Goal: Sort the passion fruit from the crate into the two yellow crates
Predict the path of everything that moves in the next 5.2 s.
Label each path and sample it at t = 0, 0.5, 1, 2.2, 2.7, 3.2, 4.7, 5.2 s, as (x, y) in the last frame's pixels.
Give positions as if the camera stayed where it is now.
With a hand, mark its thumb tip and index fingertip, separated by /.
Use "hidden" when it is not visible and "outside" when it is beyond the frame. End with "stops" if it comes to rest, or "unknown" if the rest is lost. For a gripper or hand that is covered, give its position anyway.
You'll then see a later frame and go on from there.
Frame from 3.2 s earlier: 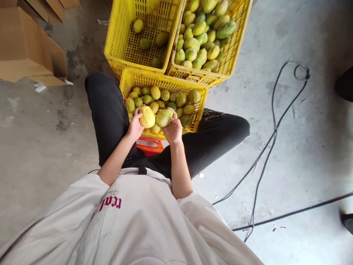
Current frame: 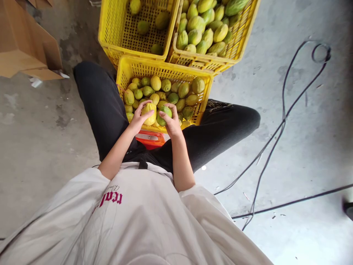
left hand: (155, 111)/(150, 102) (156, 114)/(151, 105) (153, 110)/(150, 101) (154, 108)/(149, 105) (154, 111)/(146, 106) (146, 105)/(143, 103) (151, 106)/(147, 101) (152, 107)/(146, 103)

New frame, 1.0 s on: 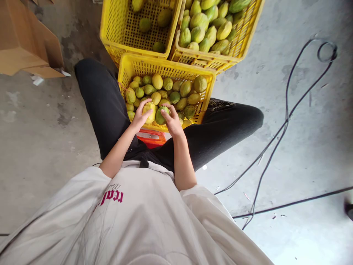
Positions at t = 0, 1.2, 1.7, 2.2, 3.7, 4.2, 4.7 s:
left hand: (154, 108)/(151, 100) (155, 107)/(150, 104) (155, 110)/(147, 105) (147, 104)/(144, 102) (152, 104)/(148, 100) (153, 106)/(147, 102) (152, 107)/(149, 101)

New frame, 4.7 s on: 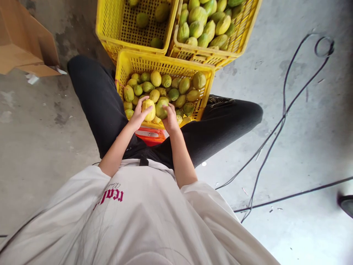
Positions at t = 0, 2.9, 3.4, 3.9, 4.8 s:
left hand: (151, 105)/(148, 98) (143, 99)/(143, 97) (152, 103)/(143, 100) (153, 102)/(144, 98) (150, 104)/(146, 105)

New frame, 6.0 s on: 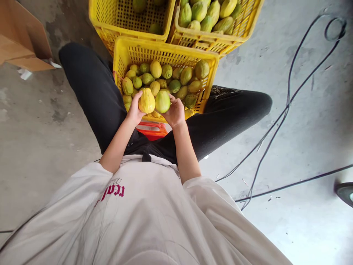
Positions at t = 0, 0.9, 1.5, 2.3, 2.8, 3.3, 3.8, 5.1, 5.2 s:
yellow passion fruit: (146, 101) (152, 107) (149, 103) (149, 104) (152, 101) (149, 105) (146, 101) (149, 102) (149, 101)
green passion fruit: (162, 102) (165, 103) (171, 96) (165, 103) (167, 98) (163, 104) (162, 100) (166, 103) (166, 103)
left hand: (143, 89)/(145, 91) (151, 98)/(150, 96) (151, 91)/(148, 89) (155, 93)/(148, 93) (149, 91)/(146, 94) (157, 99)/(148, 97) (147, 91)/(149, 92) (146, 94)/(145, 95) (148, 93)/(145, 93)
right hand: (166, 90)/(165, 94) (161, 94)/(166, 96) (173, 90)/(174, 89) (165, 90)/(165, 96) (165, 88)/(164, 90) (153, 99)/(163, 98) (162, 88)/(165, 93) (167, 88)/(166, 96) (165, 90)/(167, 95)

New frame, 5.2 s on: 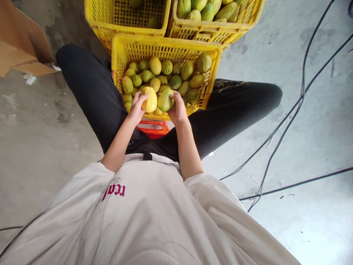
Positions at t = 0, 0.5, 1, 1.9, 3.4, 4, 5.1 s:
green passion fruit: (166, 100) (163, 101) (168, 100) (164, 100) (166, 102) (167, 93) (165, 101)
left hand: (148, 91)/(145, 92) (150, 93)/(144, 93) (152, 88)/(149, 88) (146, 91)/(140, 89) (161, 99)/(149, 95) (152, 91)/(150, 89) (151, 93)/(149, 93)
right hand: (165, 87)/(167, 92) (159, 86)/(163, 93) (165, 79)/(165, 92) (165, 89)/(165, 91) (161, 91)/(166, 92) (171, 89)/(169, 87) (164, 88)/(167, 95)

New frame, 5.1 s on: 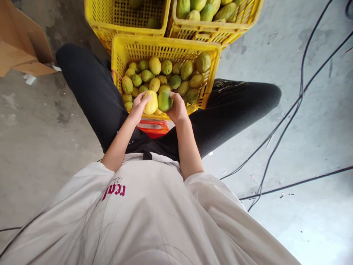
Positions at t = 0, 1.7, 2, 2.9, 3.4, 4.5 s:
yellow passion fruit: (151, 102) (144, 123) (146, 18) outside stops
green passion fruit: (165, 101) (164, 119) (225, 15) (223, 0) stops
left hand: (151, 93)/(149, 93) (150, 120)/(145, 115) (152, 27)/outside (136, 78)/(134, 74) (138, 88)/(137, 74) (133, 92)/(134, 90)
right hand: (164, 87)/(167, 94) (157, 112)/(161, 114) (224, 4)/outside (171, 84)/(168, 81) (168, 85)/(164, 85) (185, 80)/(183, 87)

